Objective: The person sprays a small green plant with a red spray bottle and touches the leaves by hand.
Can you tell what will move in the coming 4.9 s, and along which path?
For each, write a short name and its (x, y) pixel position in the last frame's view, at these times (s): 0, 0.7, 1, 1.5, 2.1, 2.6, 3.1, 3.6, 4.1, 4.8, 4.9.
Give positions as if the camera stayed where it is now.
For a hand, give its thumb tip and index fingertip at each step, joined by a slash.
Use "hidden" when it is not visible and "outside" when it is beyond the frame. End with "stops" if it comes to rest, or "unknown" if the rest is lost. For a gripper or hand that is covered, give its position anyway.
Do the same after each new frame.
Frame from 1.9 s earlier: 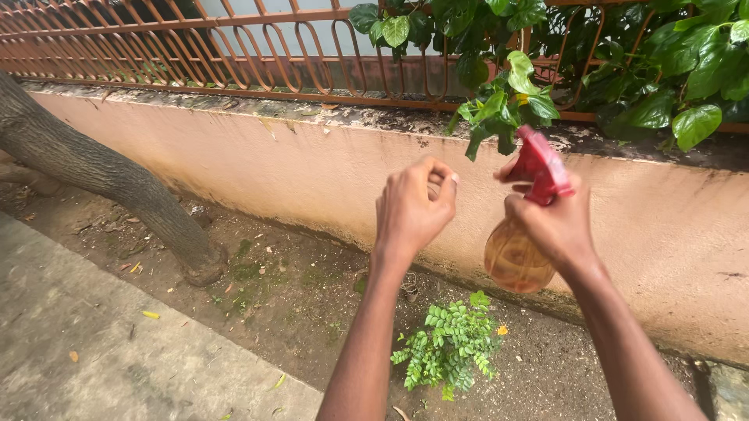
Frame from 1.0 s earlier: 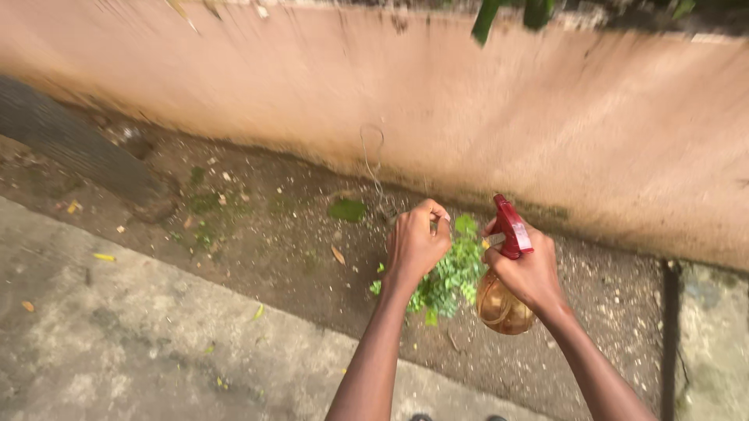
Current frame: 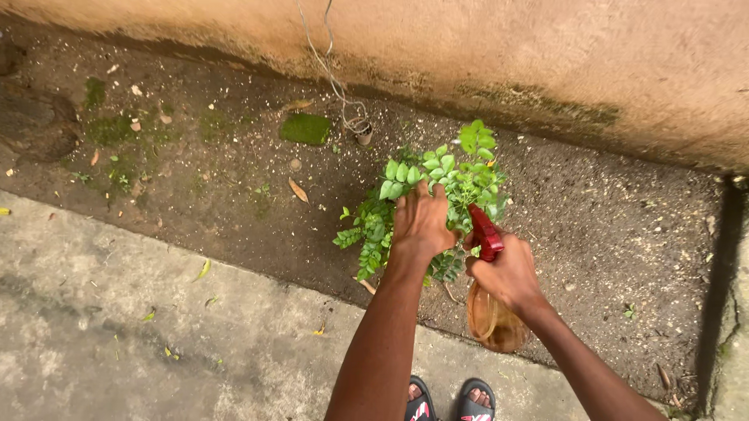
amber spray bottle with red trigger head: (493, 285) (493, 287) (495, 288) (489, 295) (481, 275) (485, 282) (480, 288) (488, 300) (512, 314) (512, 306) (512, 305)
left hand: (452, 238)/(431, 194) (445, 222)/(426, 194) (445, 208)/(426, 194) (422, 189)/(399, 188) (408, 193)/(410, 185) (432, 211)/(417, 200) (433, 206)/(417, 196) (425, 201)/(414, 189) (442, 215)/(428, 182) (447, 223)/(435, 206) (452, 221)/(436, 209)
right hand: (477, 262)/(471, 246) (473, 271)/(463, 258) (477, 274)/(468, 259) (480, 281)/(467, 265) (469, 260)/(456, 243) (474, 267)/(460, 249) (466, 276)/(457, 263) (476, 295)/(470, 288) (485, 293)/(478, 282) (490, 292)/(485, 276) (489, 287)/(482, 275)

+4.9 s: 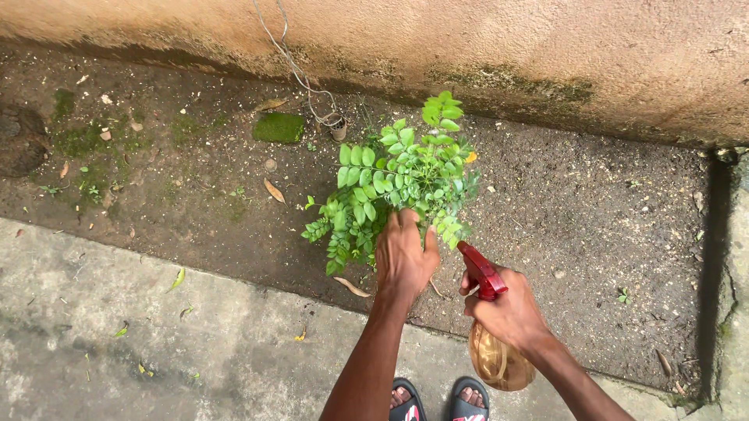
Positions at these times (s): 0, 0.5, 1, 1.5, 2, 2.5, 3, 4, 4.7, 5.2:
amber spray bottle with red trigger head: (496, 320) (491, 302) (498, 281) (501, 282) (501, 284) (500, 281) (500, 282) (515, 301) (515, 298) (509, 297)
left hand: (428, 231)/(411, 219) (424, 211)/(405, 208) (430, 202)/(428, 172) (426, 183)/(396, 158) (411, 196)/(398, 172) (416, 199)/(402, 181) (418, 202)/(399, 183) (409, 207)/(396, 181) (408, 212)/(406, 161) (412, 253)/(456, 203)
right hand: (470, 302)/(463, 288) (472, 280)/(459, 271) (477, 266)/(468, 249) (477, 269)/(466, 252) (476, 273)/(469, 258) (478, 269)/(470, 255) (478, 273)/(470, 255) (491, 281)/(481, 276) (494, 280)/(485, 271) (486, 283)/(478, 270)

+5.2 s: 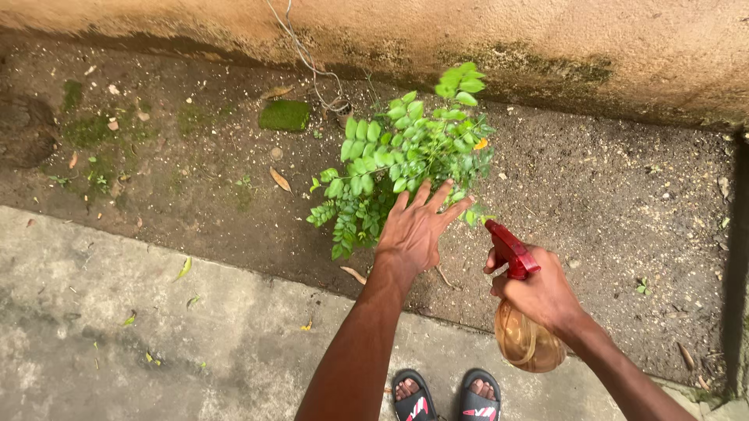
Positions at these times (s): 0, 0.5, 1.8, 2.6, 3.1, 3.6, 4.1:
amber spray bottle with red trigger head: (522, 299) (521, 298) (500, 307) (480, 315) stops
left hand: (421, 249)/(468, 199) (432, 245)/(450, 202) (398, 222)/(382, 219) (372, 240)/(365, 236) (372, 233)/(364, 229) (376, 235)/(366, 234) (371, 242)/(364, 236)
right hand: (498, 283)/(489, 270) (496, 280)/(488, 269) (473, 289)/(462, 282) (455, 305)/(439, 293) (453, 294)/(443, 283) stops

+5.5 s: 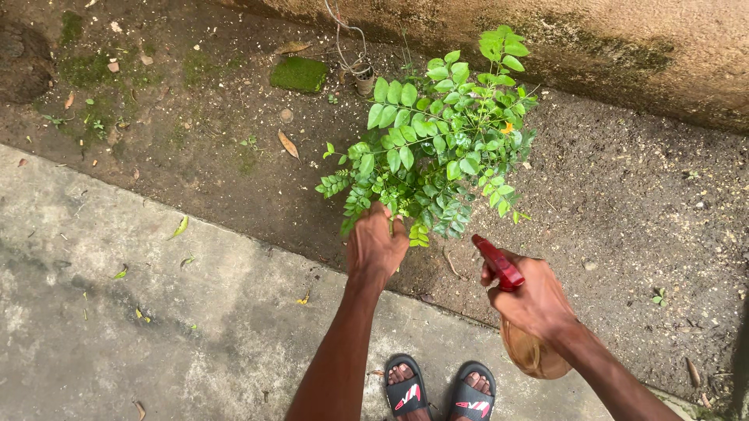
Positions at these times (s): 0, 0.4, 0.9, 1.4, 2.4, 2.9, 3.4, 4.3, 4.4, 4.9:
amber spray bottle with red trigger head: (523, 310) (529, 307) (537, 309) (536, 311) (535, 317) (538, 321) (536, 321) (547, 329) (548, 326) (545, 317)
left hand: (393, 227)/(385, 220) (471, 190)/(455, 191) (451, 186)/(453, 188) (451, 183)/(460, 190) (456, 205)/(462, 204) (454, 214)/(460, 201) (452, 214)/(455, 198) (448, 213)/(459, 208) stops
right hand: (499, 291)/(487, 278) (505, 292)/(496, 276) (514, 294)/(505, 277) (511, 293)/(498, 280) (509, 305)/(497, 290) (516, 306)/(500, 293) (513, 309)/(501, 295) (513, 306)/(503, 293) (517, 307)/(508, 301) (523, 302)/(507, 286)

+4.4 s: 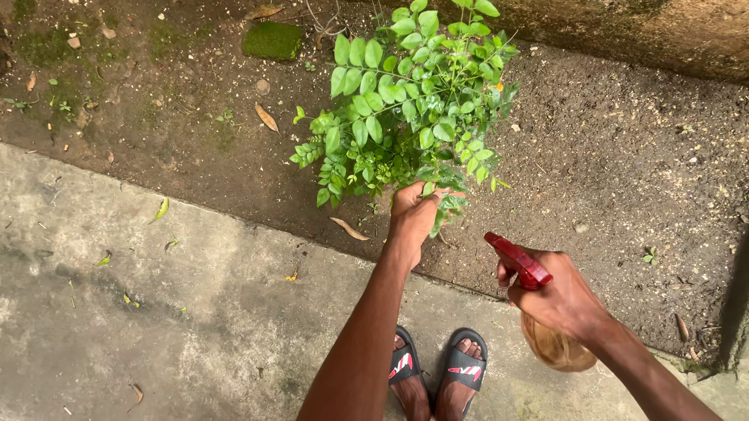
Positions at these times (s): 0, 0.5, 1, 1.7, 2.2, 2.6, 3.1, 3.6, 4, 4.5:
amber spray bottle with red trigger head: (544, 304) (541, 295) (544, 300) (552, 266) (560, 267) (558, 278) (562, 274) (567, 271) (564, 270) (558, 270)
left hand: (439, 195)/(449, 190) (439, 198)/(451, 191) (440, 197)/(451, 189) (452, 140)/(414, 127) (457, 130)/(494, 85) (420, 161)/(439, 105) (429, 169)/(447, 122) (427, 176)/(448, 128) (424, 179)/(447, 125) (415, 183)/(446, 124)
right hand: (513, 286)/(503, 280) (518, 282)/(502, 266) (505, 282)/(498, 264) (531, 252)/(521, 235) (540, 259)/(534, 249) (530, 265)/(519, 249) (540, 262)/(528, 238) (544, 258)/(539, 234) (537, 258)/(536, 232) (539, 257)/(527, 237)

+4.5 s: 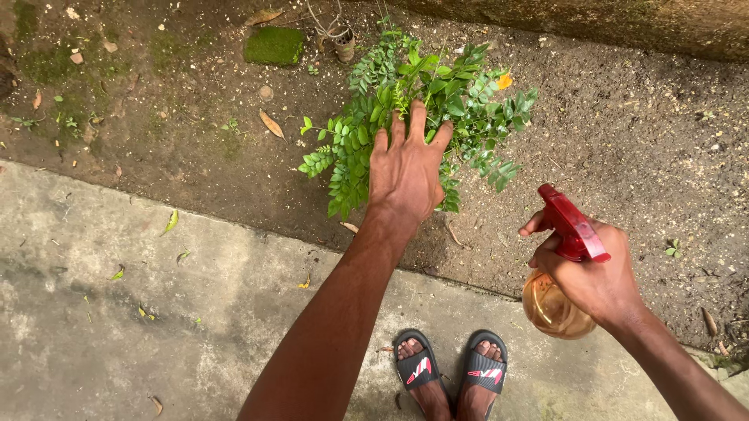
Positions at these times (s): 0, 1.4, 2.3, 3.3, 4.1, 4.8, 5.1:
amber spray bottle with red trigger head: (565, 267) (550, 256) (530, 257) (531, 264) (532, 246) (541, 244) (522, 236)
left hand: (415, 183)/(444, 121) (418, 177)/(445, 116) (418, 180)/(452, 124) (422, 180)/(448, 120) (423, 190)/(454, 128) (463, 162)/(491, 100) (423, 104)/(378, 72)
right hand: (545, 254)/(533, 234) (519, 251)/(515, 231) (502, 247)/(497, 228) (507, 256)/(491, 232) (504, 233)/(497, 211) (511, 231)/(508, 213) (504, 224)/(485, 198)

